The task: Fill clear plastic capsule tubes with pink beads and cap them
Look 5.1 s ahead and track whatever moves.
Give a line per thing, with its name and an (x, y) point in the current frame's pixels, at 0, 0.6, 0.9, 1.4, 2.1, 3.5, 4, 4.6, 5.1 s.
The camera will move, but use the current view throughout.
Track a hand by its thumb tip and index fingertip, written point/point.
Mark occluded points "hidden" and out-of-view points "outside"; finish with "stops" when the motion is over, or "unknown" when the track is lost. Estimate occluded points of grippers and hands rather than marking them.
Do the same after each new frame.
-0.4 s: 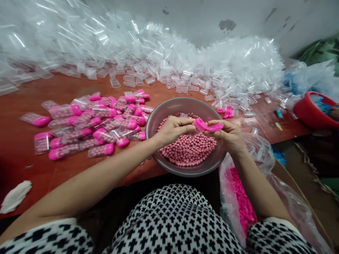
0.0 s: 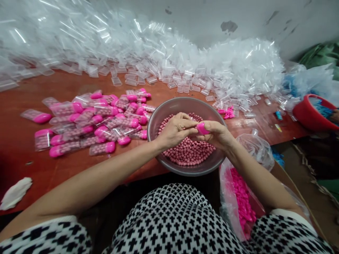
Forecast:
clear plastic tube: (192, 128) (141, 96) hidden hidden hidden hidden hidden hidden hidden
pink plastic cap: (202, 128) (151, 95) hidden hidden hidden hidden hidden hidden hidden
clear plastic tube: hidden (191, 124) (193, 123) (196, 123) (215, 124) (205, 123) (209, 127) (205, 127) (194, 129)
pink plastic cap: hidden hidden hidden hidden hidden (226, 117) (232, 117) (216, 119) (202, 129)
left hand: (198, 130)/(201, 128) (156, 95)/(159, 89) (194, 123)/(189, 123) (190, 123)/(190, 127) (215, 131)/(211, 128) (205, 128)/(203, 124) (207, 131)/(203, 127) (206, 131)/(207, 129) (199, 132)/(203, 131)
right hand: (203, 127)/(198, 129) (212, 110)/(208, 109) (219, 115)/(216, 114) (242, 119)/(238, 119) (220, 113)/(220, 112) (217, 126)/(216, 122) (229, 118)/(229, 114) (214, 125)/(211, 113) (205, 136)/(197, 123)

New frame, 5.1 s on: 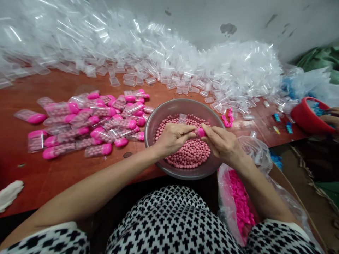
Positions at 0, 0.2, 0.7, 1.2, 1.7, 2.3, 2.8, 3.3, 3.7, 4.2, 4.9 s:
clear plastic tube: (192, 132) (193, 132) (195, 130) (192, 131) (136, 99) hidden hidden hidden hidden hidden hidden
pink plastic cap: (201, 132) (201, 132) (207, 131) (202, 131) (146, 97) hidden hidden hidden hidden hidden hidden
clear plastic tube: (183, 118) (183, 118) (183, 118) (183, 118) (183, 118) (187, 123) (208, 117) (202, 118) (196, 130) (202, 137) (209, 128)
pink plastic cap: hidden hidden hidden hidden hidden (225, 120) (225, 120) (225, 120) (225, 120) (224, 118) (234, 119)
left hand: (198, 134)/(201, 134) (200, 135)/(203, 134) (202, 134)/(204, 132) (198, 133)/(202, 133) (147, 97)/(149, 90) (186, 123)/(186, 122) (217, 123)/(209, 117) (215, 123)/(208, 119) (197, 131)/(195, 129) (205, 137)/(203, 139) (215, 130)/(213, 127)
right hand: (204, 139)/(195, 126) (203, 139)/(195, 126) (214, 133)/(205, 125) (201, 127)/(197, 130) (214, 119)/(210, 116) (228, 122)/(224, 122) (219, 123)/(213, 120) (207, 128)/(204, 121) (204, 132)/(204, 131) (227, 124)/(221, 122) (234, 120)/(230, 111)

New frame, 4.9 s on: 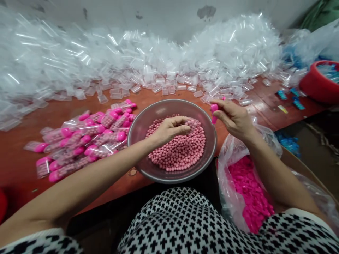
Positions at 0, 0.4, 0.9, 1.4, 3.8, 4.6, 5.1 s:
clear plastic tube: (192, 126) (176, 128) (176, 135) (170, 129) hidden hidden hidden
pink plastic cap: (214, 111) (187, 123) (188, 132) (190, 126) hidden hidden hidden
clear plastic tube: (254, 120) (254, 120) (254, 120) (254, 120) (244, 117) (221, 120) (221, 119)
clear plastic tube: hidden hidden hidden hidden hidden (229, 101) (209, 107)
left hand: (193, 128)/(195, 124) (187, 131)/(190, 128) (185, 136)/(189, 135) (184, 131)/(188, 128) unknown
right hand: (214, 113)/(208, 103) (189, 127)/(182, 118) (188, 139)/(183, 130) (206, 125)/(195, 120) (245, 118)/(247, 118) (227, 102)/(229, 104) (211, 109)/(206, 106)

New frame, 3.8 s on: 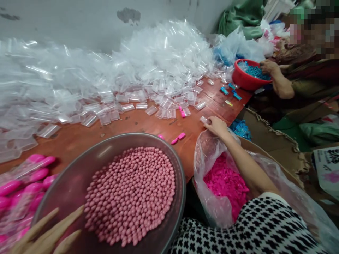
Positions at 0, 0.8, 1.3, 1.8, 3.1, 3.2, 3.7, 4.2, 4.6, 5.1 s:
clear plastic tube: (204, 121) (186, 130) (186, 129) (185, 128) (116, 195) (114, 191) (109, 204) (116, 208) stops
clear plastic tube: hidden (187, 110) (160, 148) (109, 174) outside outside (60, 249) (82, 238) (82, 241) (71, 251)
right hand: (206, 123)/(207, 121) (185, 111)/(188, 111) (164, 151)/(157, 145) (182, 131)/(184, 127) (98, 236)/(103, 205) (96, 242)/(104, 204) (175, 139)/(173, 137) (181, 140)/(177, 137) (184, 134)/(186, 137) (180, 136)/(181, 134)

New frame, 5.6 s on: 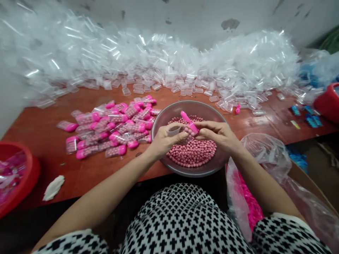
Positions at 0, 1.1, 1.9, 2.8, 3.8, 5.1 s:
clear plastic tube: (186, 133) (184, 142) (183, 143) (168, 126) hidden hidden
clear plastic tube: (174, 130) (181, 148) (178, 140) (161, 127) (185, 119) (209, 125)
pink plastic cap: (190, 123) (190, 139) (188, 143) (175, 121) hidden hidden
left hand: (192, 134)/(190, 130) (186, 145)/(190, 147) (191, 148)/(183, 149) (178, 126)/(174, 125) (191, 121)/(186, 122) (211, 124)/(207, 123)
right hand: (194, 133)/(188, 127) (194, 146)/(192, 145) (191, 150)/(173, 131) (170, 136)/(173, 112) (235, 119)/(234, 117) (219, 121)/(217, 121)

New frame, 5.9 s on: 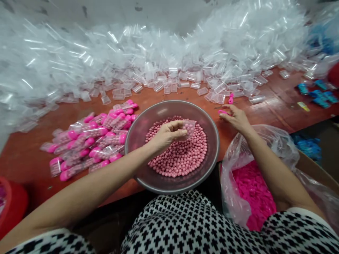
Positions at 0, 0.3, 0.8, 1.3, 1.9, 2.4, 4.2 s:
clear plastic tube: (189, 128) (184, 131) (193, 131) (187, 135) (183, 134) (181, 135) hidden
pink plastic cap: (224, 112) (227, 114) (213, 119) (197, 132) (191, 133) (188, 134) hidden
left hand: (192, 133)/(192, 125) (188, 132)/(188, 133) (193, 132)/(195, 127) (192, 139)/(192, 136) (190, 137)/(194, 134) (188, 138)/(193, 136) unknown
right hand: (219, 113)/(220, 109) (230, 111)/(223, 117) (212, 124)/(208, 115) (198, 136)/(200, 130) (193, 139)/(190, 133) (190, 139)/(187, 134) (229, 94)/(228, 94)

